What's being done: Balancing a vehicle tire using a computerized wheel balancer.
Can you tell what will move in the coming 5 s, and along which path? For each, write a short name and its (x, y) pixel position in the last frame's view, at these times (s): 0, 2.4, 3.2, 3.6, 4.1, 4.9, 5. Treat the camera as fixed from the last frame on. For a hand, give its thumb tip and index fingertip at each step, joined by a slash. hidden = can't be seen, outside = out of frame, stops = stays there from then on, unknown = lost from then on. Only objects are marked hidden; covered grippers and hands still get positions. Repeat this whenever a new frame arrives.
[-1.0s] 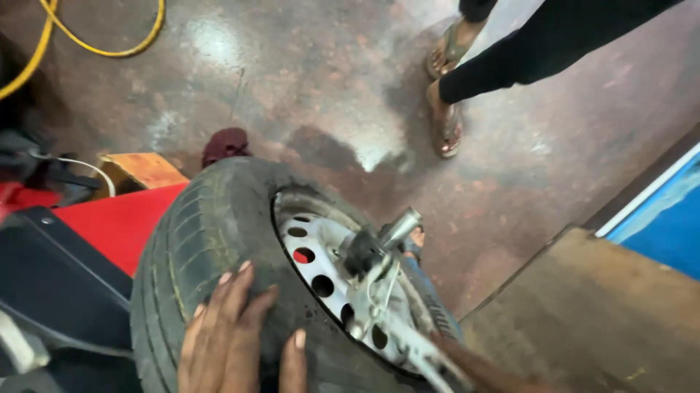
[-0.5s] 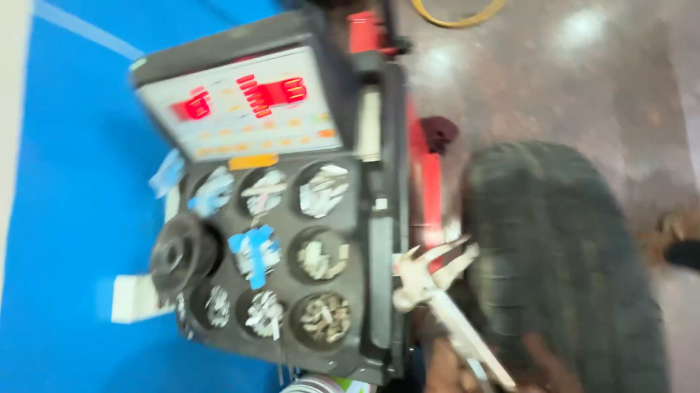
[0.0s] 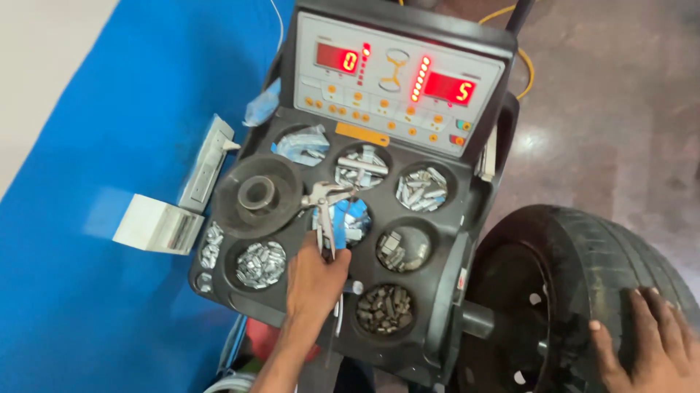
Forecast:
car tire on silver steel rim: (580, 311) outside stops
left hand: (345, 250)/(328, 245) outside outside outside outside outside outside
right hand: (602, 327)/(638, 306) outside outside outside outside outside outside

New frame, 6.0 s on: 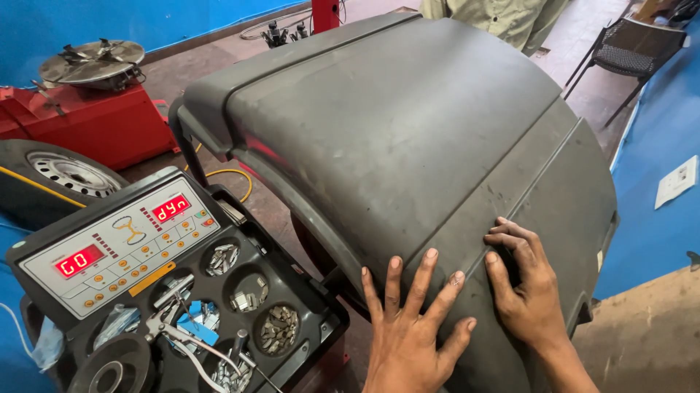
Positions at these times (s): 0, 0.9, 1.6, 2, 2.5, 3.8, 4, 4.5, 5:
gray wheel balancer hood: (416, 153) (411, 148) (409, 147) (412, 148) (413, 146) (419, 154) (421, 150) (420, 151) (430, 170)
right hand: (491, 255)/(491, 240) (491, 253)/(491, 237) (489, 253)/(488, 237) (490, 253)/(489, 238) (491, 254)/(491, 238) (494, 256)/(492, 241) (492, 255)/(491, 239) (490, 257)/(488, 240) (493, 277)/(488, 243)

